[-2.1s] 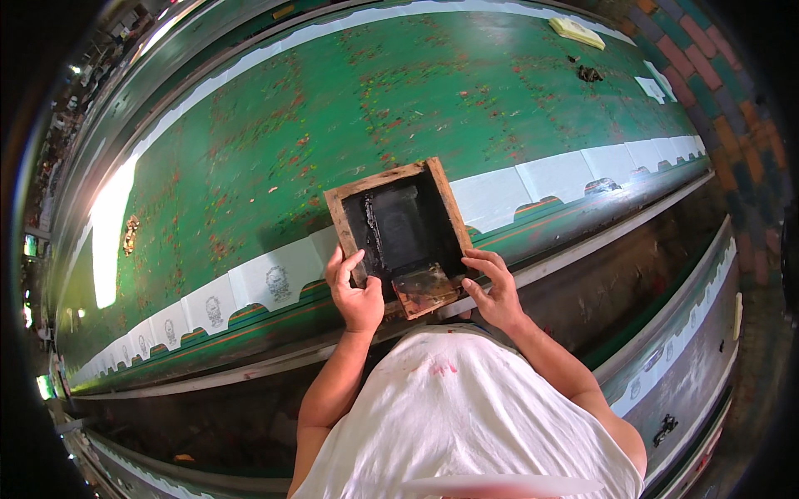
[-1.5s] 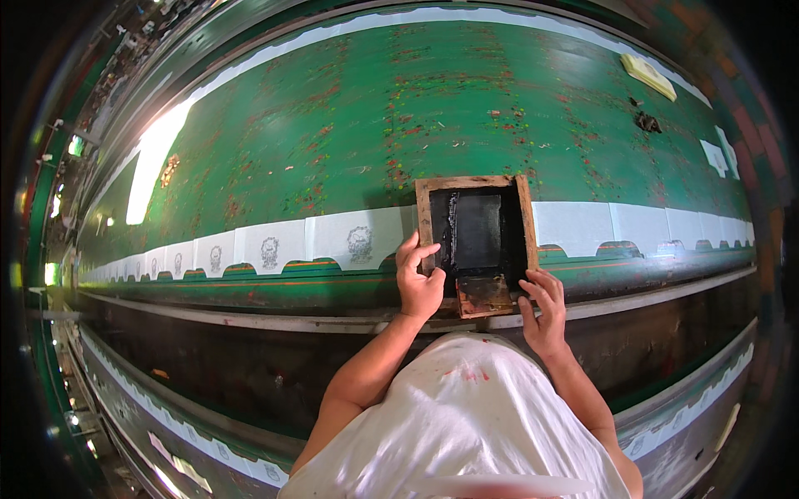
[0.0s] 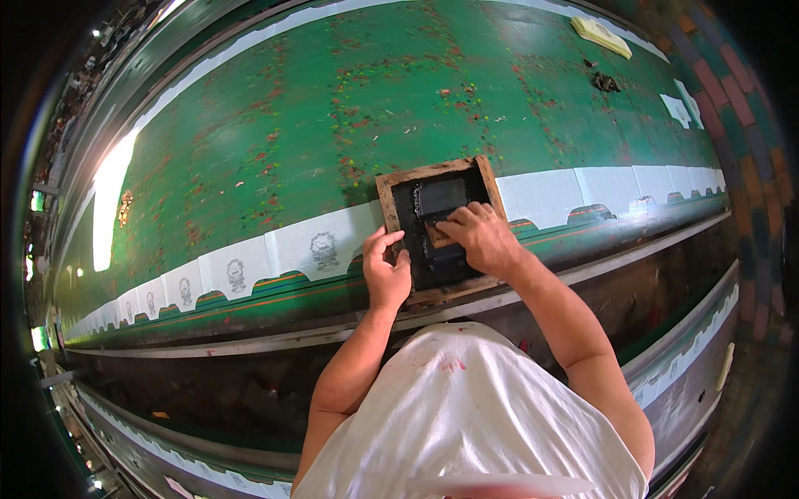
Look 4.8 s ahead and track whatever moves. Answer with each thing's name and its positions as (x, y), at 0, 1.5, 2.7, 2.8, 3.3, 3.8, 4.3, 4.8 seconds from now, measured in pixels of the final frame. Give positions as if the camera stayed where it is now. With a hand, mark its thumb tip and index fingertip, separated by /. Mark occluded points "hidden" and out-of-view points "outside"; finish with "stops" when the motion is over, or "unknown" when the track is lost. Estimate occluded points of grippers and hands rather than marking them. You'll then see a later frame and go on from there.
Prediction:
wooden screen printing frame: (444, 231) (540, 208) (542, 210) (543, 210) (541, 209) (542, 207) (576, 197) (618, 195)
small wooden squeegee: (448, 232) (556, 259) (546, 187) (544, 176) (557, 238) (564, 256) (589, 249) (628, 238)
left hand: (401, 251)/(399, 234) (503, 240)/(508, 223) (503, 226)/(497, 204) (505, 226)/(498, 203) (504, 228)/(498, 203) (511, 233)/(507, 210) (544, 231)/(547, 212) (587, 223)/(592, 207)
right hand: (462, 238)/(442, 224) (583, 257)/(586, 239) (559, 191)/(544, 184) (558, 181)/(539, 171) (567, 244)/(552, 230) (572, 269)/(567, 248) (614, 244)/(616, 228) (645, 242)/(646, 230)

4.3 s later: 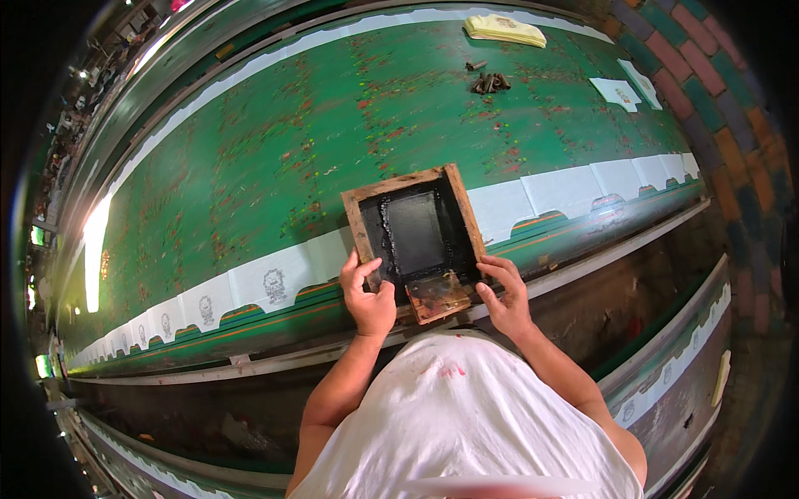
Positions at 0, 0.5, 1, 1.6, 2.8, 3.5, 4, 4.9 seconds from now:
wooden screen printing frame: (415, 238) (487, 222) (485, 225) (487, 225) (489, 221) (570, 200) stops
small wooden squeegee: (438, 297) (506, 274) (506, 271) (483, 197) (509, 271) (590, 241) (592, 236) (580, 201)
left hand: (382, 281)/(376, 262) (451, 263)/(449, 244) (453, 262)/(451, 244) (455, 263)/(456, 251) (452, 261)/(453, 244) (542, 234)/(545, 219) (545, 232)/(547, 217) (544, 225)/(544, 211)
right hand: (479, 286)/(480, 266) (533, 276)/(531, 261) (518, 280)/(501, 266) (500, 199)/(484, 195) (539, 263)/(540, 241) (610, 239)/(612, 224) (602, 248)/(590, 233) (592, 204)/(577, 196)

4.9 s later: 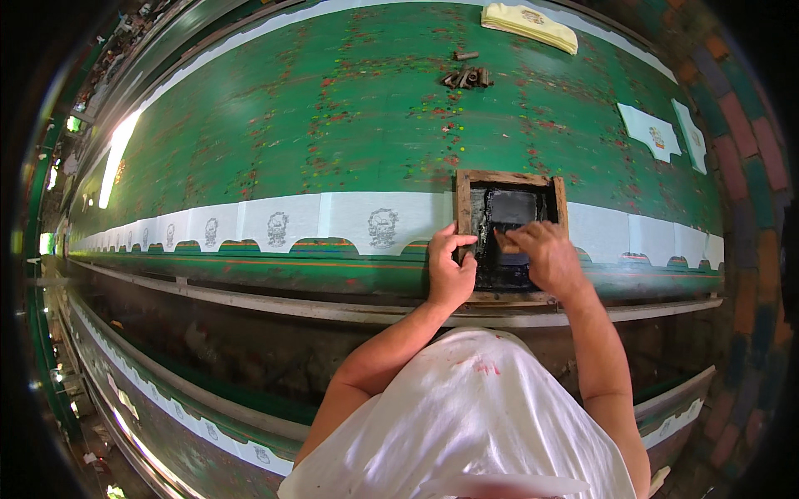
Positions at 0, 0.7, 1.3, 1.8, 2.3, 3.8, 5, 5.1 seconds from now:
wooden screen printing frame: (511, 236) (513, 232) (595, 241) (597, 243) (597, 243) (614, 240) (653, 248) (654, 249)
small wooden squeegee: (516, 241) (512, 290) (595, 292) (604, 291) (614, 254) (613, 293) (665, 268) (664, 246)
left hand: (467, 253)/(470, 238) (465, 259)/(469, 238) (555, 265)/(562, 249) (562, 265)/(570, 250) (562, 262)/(568, 249) (576, 267)/(585, 251) (628, 266)/(634, 254) (627, 263)/(633, 253)
right hand: (532, 250)/(514, 234) (541, 299)/(549, 276) (624, 295)/(631, 280) (608, 307)/(606, 288) (623, 258)/(612, 253) (639, 295)/(645, 279) (674, 270)/(667, 263) (674, 248)/(666, 242)

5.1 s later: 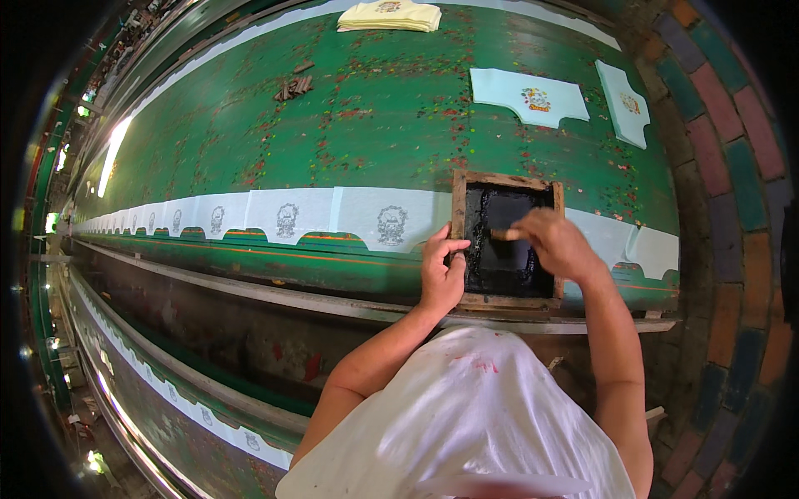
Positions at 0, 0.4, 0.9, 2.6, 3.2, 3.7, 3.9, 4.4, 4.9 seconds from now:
wooden screen printing frame: (507, 240) (507, 240) (506, 241) (590, 253) (587, 253) (588, 251) (591, 246) (515, 201) (481, 197)
small wooden squeegee: (512, 235) (512, 228) (503, 297) (600, 299) (601, 235) (595, 302) (588, 300) (524, 268) (496, 266)
left hand: (460, 257)/(464, 243) (460, 254)/(465, 241) (462, 258)/(465, 242) (554, 271)/(559, 256) (547, 261)/(550, 241) (550, 268)/(555, 251) (552, 265)/(556, 245) (471, 255)/(456, 228) (435, 260)/(414, 237)
right hand: (533, 238)/(516, 229) (531, 239)/(511, 223) (511, 318)/(499, 294) (609, 306)/(601, 293) (611, 245)/(599, 231) (596, 319)/(594, 299) (625, 304)/(631, 287) (628, 236)/(630, 226) (630, 238)/(628, 233)

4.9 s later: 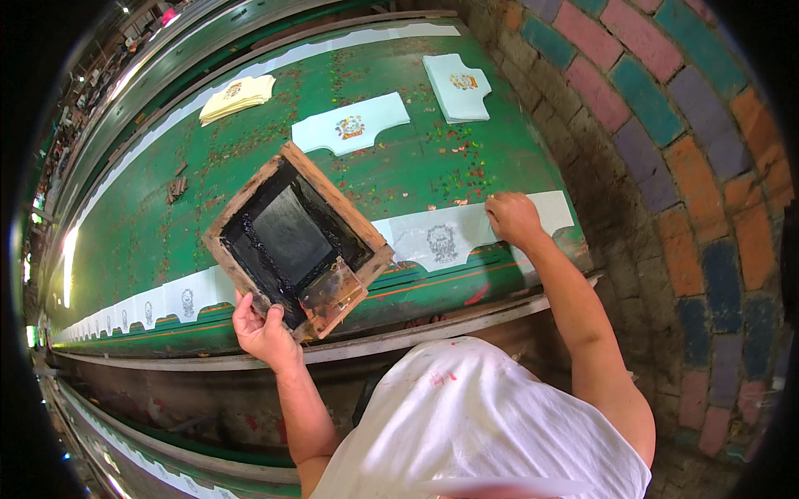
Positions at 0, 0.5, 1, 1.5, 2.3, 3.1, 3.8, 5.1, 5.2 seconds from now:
wooden screen printing frame: (297, 242) (313, 230) (506, 228) (531, 229) (526, 235) (530, 233) (517, 233) (593, 208) (601, 206)
small wooden squeegee: (332, 297) (348, 295) (522, 282) (548, 275) (553, 251) (539, 227) (543, 252) (609, 247) (617, 244)
left hand: (274, 307)/(248, 294) (287, 302)/(258, 286) (471, 268)/(466, 250) (503, 262)/(503, 248) (494, 253)/(489, 238) (491, 251)/(483, 230) (479, 256)/(471, 234) (575, 238)/(568, 218) (584, 235)/(578, 216)
right hand: (497, 216)/(493, 212) (480, 246)/(475, 228) (562, 259)/(558, 243) (581, 260)/(579, 243) (570, 253)/(560, 243) (554, 230)/(542, 222) (552, 256)/(540, 248) (642, 221)/(640, 214) (649, 220)/(647, 213)

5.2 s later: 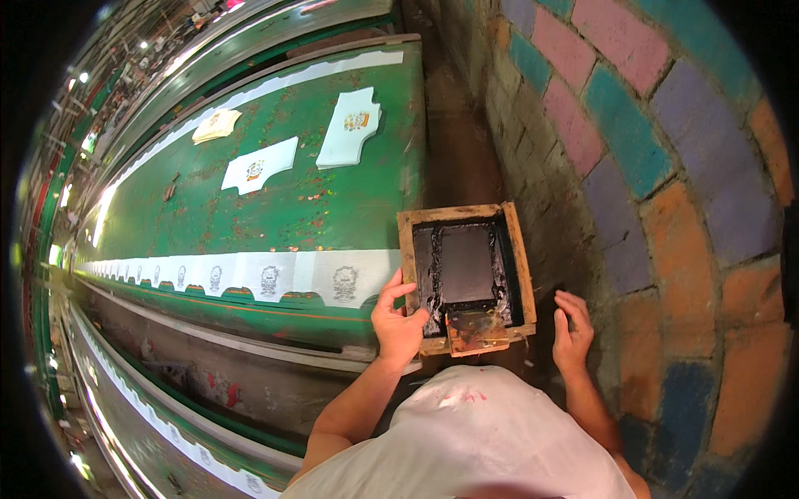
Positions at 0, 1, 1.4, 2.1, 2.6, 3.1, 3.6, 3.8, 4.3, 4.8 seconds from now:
wooden screen printing frame: (466, 277) (404, 158) (415, 112) (389, 56) (366, 41) (373, 32) (394, 50) (400, 52) (373, 63) (370, 66)
small wooden squeegee: (476, 332) (438, 189) (449, 136) (424, 64) (396, 42) (400, 28) (410, 43) (408, 47) (373, 50) (369, 55)
left hand: (423, 308)/(412, 285) (386, 203)/(365, 189) (405, 149)/(385, 137) (394, 77)/(375, 71) (375, 55)/(359, 53) (396, 36)/(384, 35) (433, 46)/(433, 44) (438, 46)/(443, 45) (397, 55)/(398, 55) (393, 61)/(392, 61)
right hand: (557, 310)/(556, 299) (518, 236)/(520, 231) (529, 213)/(527, 213) (462, 86)/(456, 87) (456, 71)/(451, 74) (405, 51)/(399, 55) (360, 38)/(357, 39) (358, 33)/(355, 36) (346, 54)/(339, 64) (348, 56)/(340, 66)

